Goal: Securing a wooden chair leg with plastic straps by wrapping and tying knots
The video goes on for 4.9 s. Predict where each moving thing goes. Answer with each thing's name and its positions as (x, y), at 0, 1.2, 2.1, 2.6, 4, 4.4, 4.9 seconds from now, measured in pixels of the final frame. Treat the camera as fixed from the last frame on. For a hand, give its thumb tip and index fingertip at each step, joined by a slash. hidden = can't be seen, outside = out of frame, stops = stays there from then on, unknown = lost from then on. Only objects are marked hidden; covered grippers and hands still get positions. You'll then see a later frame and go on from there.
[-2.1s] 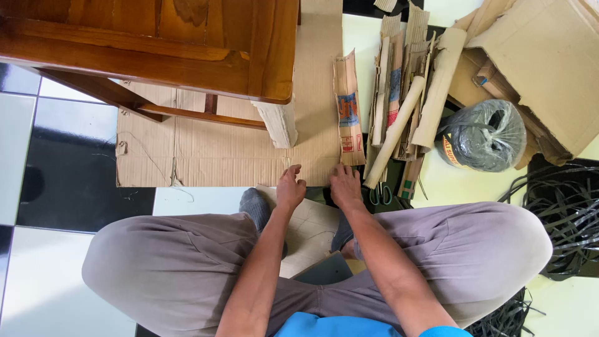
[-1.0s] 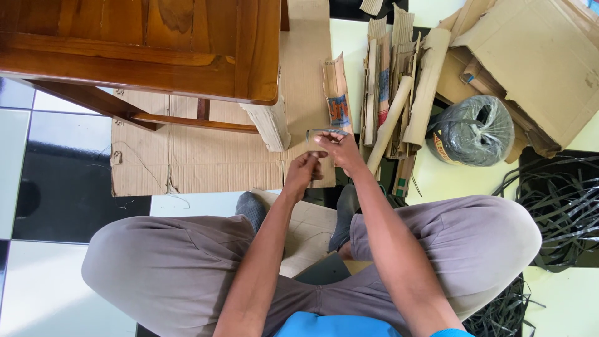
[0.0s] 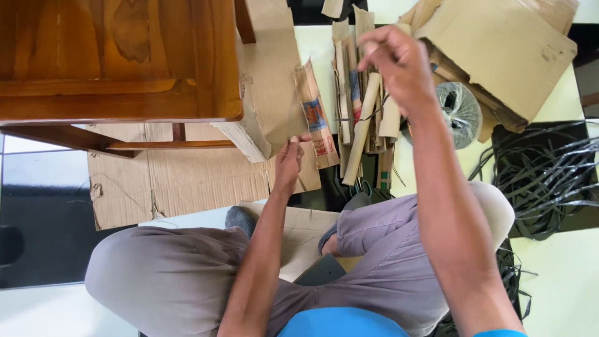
black plastic strap: (351, 120) (288, 152) (272, 121) (261, 99) (246, 142) (244, 141) (244, 135)
left hand: (293, 139)/(309, 139) (300, 167)/(305, 170) (219, 117)/(220, 106) (186, 113)/(186, 111) (262, 154)/(254, 145) (248, 161)/(245, 156) (239, 136)/(237, 133)
right hand: (365, 46)/(359, 40) (312, 120)/(310, 121) (257, 97)/(254, 102) (263, 96)/(261, 97) (250, 136)/(249, 140) (245, 139)/(248, 138) (254, 140)/(252, 134)

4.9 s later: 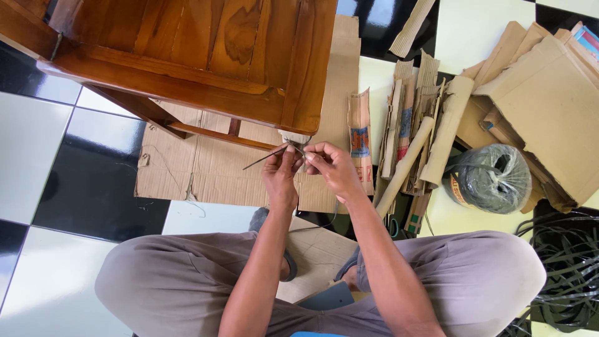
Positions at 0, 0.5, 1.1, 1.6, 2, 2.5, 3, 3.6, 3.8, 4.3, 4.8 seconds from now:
left hand: (290, 148)/(289, 145) (292, 157)/(296, 155) (299, 153)/(300, 154) (292, 152)/(291, 153) (288, 154)/(293, 146) (305, 160)/(302, 148) (289, 156)/(285, 166) (277, 151)/(277, 162) (287, 159)/(284, 172) (307, 171)/(305, 178) (299, 160)/(300, 165)
right hand: (306, 156)/(304, 150) (317, 164)/(307, 163) (302, 158)/(302, 151) (301, 150)/(298, 150) (303, 151)/(303, 153) (305, 150)/(301, 157) (311, 125)/(308, 121) (320, 124)/(321, 112) (316, 130)/(312, 136) (308, 153)/(303, 149) (301, 155)/(297, 150)

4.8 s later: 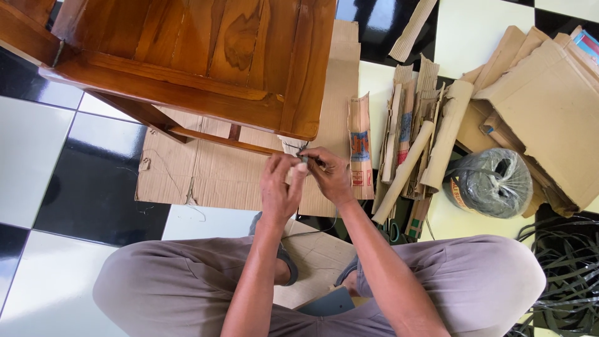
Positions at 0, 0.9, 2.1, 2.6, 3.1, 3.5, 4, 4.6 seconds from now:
black plastic strap: (331, 227) (331, 227) (331, 227) (331, 227) (331, 227) (331, 227) (340, 202) (324, 200)
left hand: (300, 164)/(301, 169) (305, 158)/(304, 155) (293, 151)/(291, 150) (288, 152)/(286, 152) (305, 164)/(298, 166) (309, 193)/(305, 193) (316, 211)/(314, 209) (305, 182)/(305, 183)
right hand: (302, 159)/(298, 154) (306, 156)/(304, 152) (321, 152)/(320, 151) (317, 162)/(314, 167) (309, 175)/(310, 173) (353, 189)/(351, 184) (333, 204)/(334, 198) (330, 193)/(329, 191)

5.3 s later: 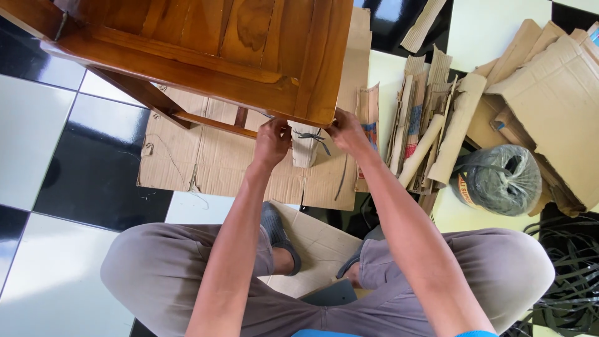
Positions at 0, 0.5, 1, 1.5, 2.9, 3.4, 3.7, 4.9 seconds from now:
black plastic strap: (344, 164) (330, 147) (327, 156) (315, 169) (315, 163) (315, 165) (312, 164) (314, 153)
left hand: (288, 129)/(290, 130) (297, 152)/(298, 154) (299, 150)/(298, 153) (306, 157)/(305, 160) (306, 167)/(306, 163) (303, 158)/(306, 162) (298, 152)/(306, 151) (304, 160)/(305, 158)
right hand: (321, 126)/(325, 127) (335, 145)/(332, 146) (321, 156)/(321, 153) (313, 163)/(315, 160) (316, 167)/(313, 156) (314, 162)/(312, 159) (313, 159)/(312, 159) (327, 152)/(325, 151)

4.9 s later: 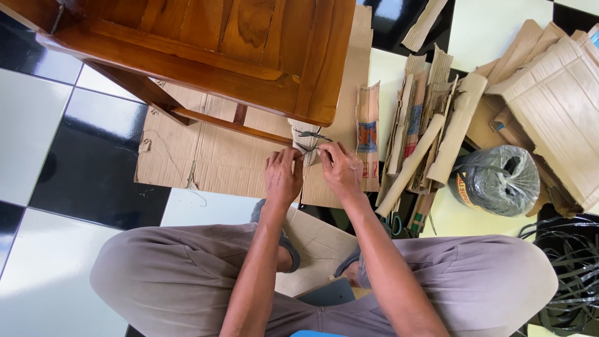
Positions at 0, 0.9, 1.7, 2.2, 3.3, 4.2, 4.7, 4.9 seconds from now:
left hand: (300, 160)/(300, 158) (296, 164)/(297, 164) (304, 155)/(303, 155) (304, 155)/(304, 155) (304, 156)/(303, 154) (292, 147)/(294, 150) (296, 152)/(294, 146) (297, 161)/(295, 156)
right hand: (323, 151)/(321, 151) (318, 151)/(317, 147) (314, 155)/(309, 152) (312, 155)/(314, 155) (305, 162)/(303, 156) (316, 160)/(316, 161) (310, 167)/(311, 165) (312, 171)/(313, 167)

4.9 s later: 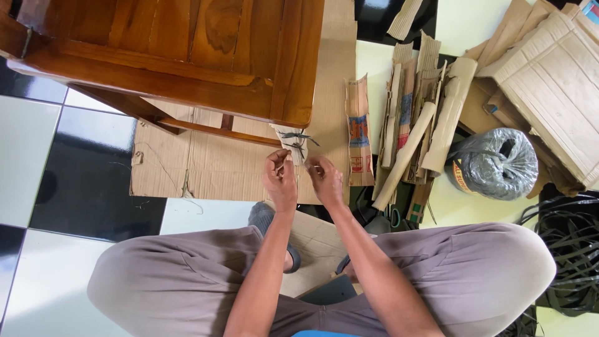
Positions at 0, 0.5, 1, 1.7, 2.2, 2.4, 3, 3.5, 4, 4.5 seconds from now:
black plastic strap: hidden hidden hidden (341, 216) (360, 195) (370, 192) (353, 185) (340, 176) (344, 177) (338, 176)
left hand: (289, 158)/(287, 153) (313, 186)/(313, 183) (333, 204)/(332, 203) (352, 173)/(358, 173) (374, 179)/(367, 174) (379, 181)/(371, 180) (354, 177)/(347, 176) (342, 170)/(331, 172) (345, 171)/(337, 169) (334, 166)/(332, 164)
right hand: (307, 166)/(307, 162) (358, 200)/(360, 198) (346, 215)/(347, 212) (339, 237)/(339, 238) (356, 209)/(358, 198) (368, 200)/(371, 196) (357, 187)/(353, 192) (340, 180)/(342, 179) (342, 183)/(344, 181) (337, 185)/(341, 184)

